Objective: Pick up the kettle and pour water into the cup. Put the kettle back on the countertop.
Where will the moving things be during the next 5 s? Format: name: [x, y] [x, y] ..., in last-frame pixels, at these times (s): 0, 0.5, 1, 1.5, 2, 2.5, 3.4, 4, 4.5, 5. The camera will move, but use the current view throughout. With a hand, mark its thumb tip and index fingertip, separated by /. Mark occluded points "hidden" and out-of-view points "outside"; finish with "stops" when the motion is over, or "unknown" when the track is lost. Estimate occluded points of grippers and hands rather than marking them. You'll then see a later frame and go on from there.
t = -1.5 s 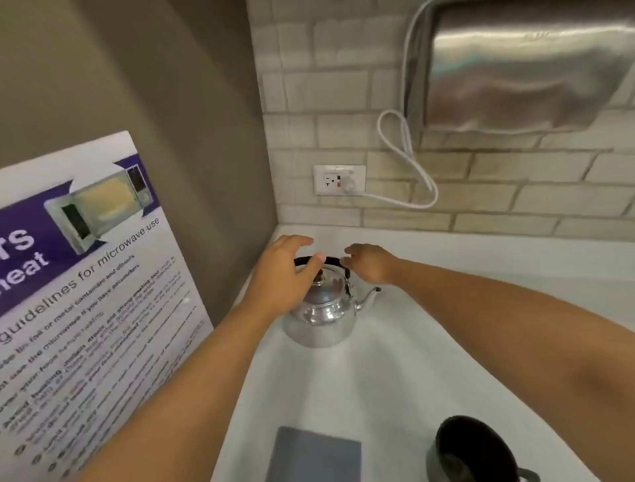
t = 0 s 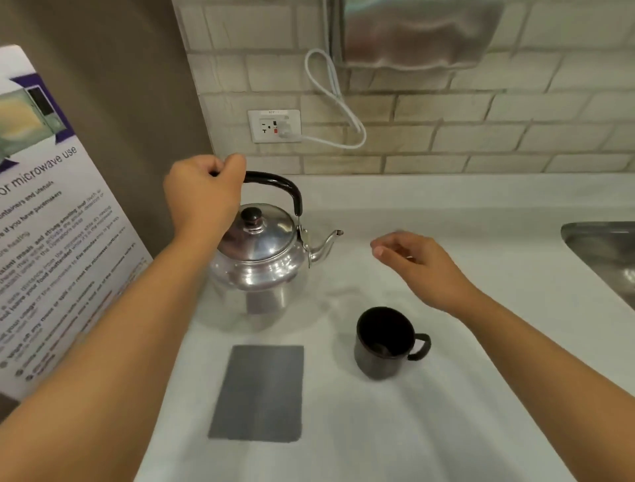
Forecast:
silver kettle with black handle: [260, 260] [283, 347] [291, 336] [298, 318] [297, 314] [292, 308] [293, 312] [297, 315] [277, 277] [262, 248]
left hand: [234, 163]/[224, 194] [264, 247]/[258, 279] [292, 229]/[282, 257] [324, 213]/[312, 241] [335, 209]/[319, 236] [335, 205]/[318, 228] [333, 204]/[315, 233] [307, 207]/[290, 233] [256, 180]/[246, 204] [246, 177]/[239, 197]
right hand: [375, 248]/[368, 250] [417, 329]/[426, 353] [418, 325]/[423, 348] [418, 323]/[425, 345] [417, 322]/[417, 344] [419, 323]/[422, 346] [418, 324]/[422, 346] [419, 323]/[419, 343] [395, 237]/[396, 267] [279, 189]/[279, 193]

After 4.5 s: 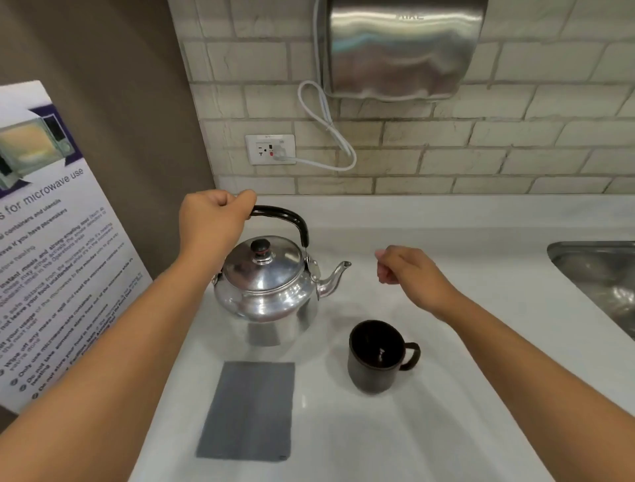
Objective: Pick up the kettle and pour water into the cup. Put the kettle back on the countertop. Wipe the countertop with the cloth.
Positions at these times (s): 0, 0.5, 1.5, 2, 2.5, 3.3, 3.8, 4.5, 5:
silver kettle with black handle: [266, 288] [254, 262] stops
gray cloth: [249, 409] [249, 409] [249, 409] [249, 409] [259, 406] [257, 404] [462, 439] [435, 343] [392, 475]
left hand: [246, 197]/[237, 219] [239, 195]/[233, 214] [238, 211]/[244, 212] [240, 210]/[232, 206] [265, 389]/[252, 356] [288, 404]/[266, 367] [495, 441]/[469, 396] [333, 402]/[315, 367] [318, 390]/[312, 369]
right hand: [378, 251]/[380, 279] [270, 205]/[271, 210] [276, 212]/[271, 212] [276, 215]/[276, 214] [376, 266]/[372, 252] [438, 410]/[441, 373] [502, 400]/[483, 375] [419, 354]/[412, 323] outside/[372, 440]

